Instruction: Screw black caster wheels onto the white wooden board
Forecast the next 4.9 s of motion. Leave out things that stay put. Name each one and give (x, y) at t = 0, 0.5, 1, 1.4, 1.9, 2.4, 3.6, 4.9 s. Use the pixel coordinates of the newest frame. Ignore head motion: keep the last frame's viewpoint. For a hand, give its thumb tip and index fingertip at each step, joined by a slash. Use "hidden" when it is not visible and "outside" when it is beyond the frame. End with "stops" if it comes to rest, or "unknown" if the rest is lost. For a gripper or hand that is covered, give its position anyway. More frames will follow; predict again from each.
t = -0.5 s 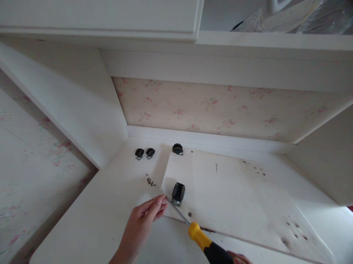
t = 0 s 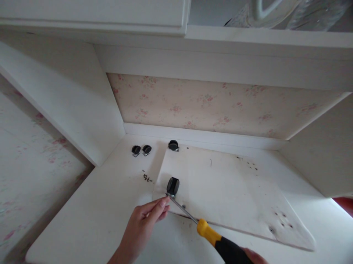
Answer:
yellow and black screwdriver: hidden (244, 220) (227, 205) (219, 200) (223, 187) (205, 180) (185, 173) (181, 171)
black caster wheel: (173, 186) (173, 186) (173, 186) (170, 189) (170, 193) stops
small dark screw: (168, 196) (188, 196) (182, 190) (180, 187) (184, 192) (179, 193) hidden hidden
left hand: (164, 201)/(170, 199) (162, 205)/(166, 207) (173, 220)/(177, 221) (176, 225)/(177, 232) (174, 226)/(177, 230) (165, 225)/(168, 230) (159, 200)/(161, 196) (183, 176)/(180, 167)

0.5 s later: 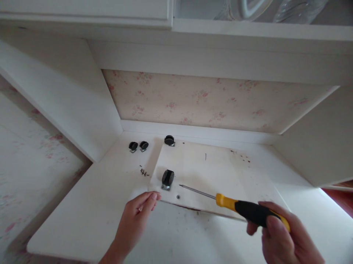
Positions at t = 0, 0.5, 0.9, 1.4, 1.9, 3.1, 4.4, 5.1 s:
yellow and black screwdriver: (232, 205) (217, 192) (210, 187) (213, 175) (196, 168) (176, 161) (173, 161) (176, 162)
small dark screw: (181, 186) (176, 180) (173, 176) (177, 181) (171, 181) hidden hidden hidden
left hand: (156, 194)/(161, 197) (167, 207)/(171, 209) (170, 212)/(171, 219) (168, 213)/(171, 217) (159, 213)/(163, 217) (153, 189)/(156, 185) (176, 166)/(174, 158) (178, 167)/(176, 156)
right hand: (269, 216)/(260, 207) (244, 199)/(238, 190) (232, 193)/(228, 185) (234, 166)/(229, 166) (208, 156)/(207, 161) (174, 146)/(185, 151) (170, 150)/(179, 148) (171, 151)/(183, 150)

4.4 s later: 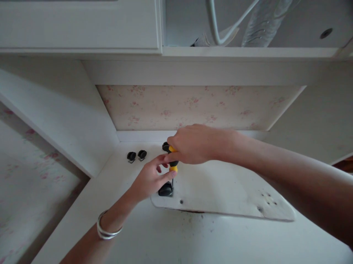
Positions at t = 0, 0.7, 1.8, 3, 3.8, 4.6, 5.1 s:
yellow and black screwdriver: (173, 166) (176, 166) (176, 170) (174, 179) stops
right hand: (169, 156)/(178, 153) (171, 157)/(181, 154) (174, 159)/(177, 159) (169, 164)/(176, 163) (168, 164)/(165, 155) (173, 163)/(177, 162) (173, 164)/(167, 155)

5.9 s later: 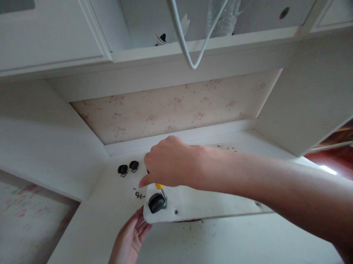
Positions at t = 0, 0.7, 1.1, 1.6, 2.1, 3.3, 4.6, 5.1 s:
yellow and black screwdriver: (159, 186) (165, 193) (166, 196) (164, 182) (163, 166) (147, 190) hidden hidden
small dark screw: hidden hidden hidden hidden hidden hidden (127, 198) (116, 194)
left hand: (143, 215)/(144, 207) (143, 213)/(144, 207) (144, 214)/(144, 207) (144, 213)/(145, 206) (144, 214)/(146, 206) (129, 196)/(134, 195) (128, 201)/(128, 199) (119, 195)/(119, 197)
right hand: (141, 185)/(155, 169) (147, 183)/(156, 172) (143, 185)/(149, 171) (143, 196)/(153, 174) (156, 166)/(166, 161) (145, 194)/(157, 188) unknown

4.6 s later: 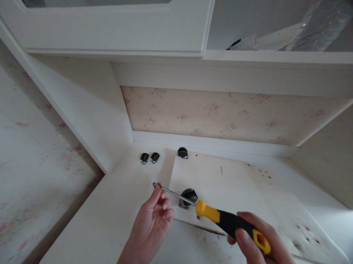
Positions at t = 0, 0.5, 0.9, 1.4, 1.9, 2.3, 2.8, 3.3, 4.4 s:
yellow and black screwdriver: hidden hidden hidden (227, 200) (223, 182) (183, 168) (176, 171) (171, 172) (178, 167)
small dark screw: (159, 185) (152, 178) (165, 181) (183, 186) (180, 181) (170, 190) hidden hidden hidden
left hand: (159, 188)/(160, 187) (153, 179)/(154, 182) (156, 189)/(157, 186) (153, 198)/(156, 198) (155, 198)/(158, 199) (153, 203)/(157, 205) (161, 208)/(164, 210) (167, 192)/(167, 183) (181, 178)/(184, 174)

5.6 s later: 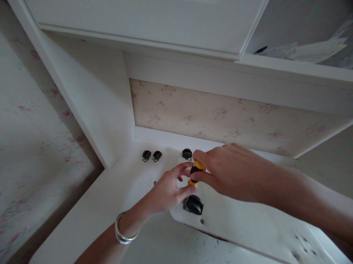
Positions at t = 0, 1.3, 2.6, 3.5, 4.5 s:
yellow and black screwdriver: (195, 176) (193, 176) (194, 185) hidden (188, 183)
left hand: (198, 188)/(198, 169) (197, 188)/(198, 180) (200, 193)/(202, 180) (173, 198)/(171, 189) (173, 199)/(173, 192)
right hand: (196, 171)/(203, 170) (194, 178)/(200, 174) (197, 176)/(202, 178) unknown

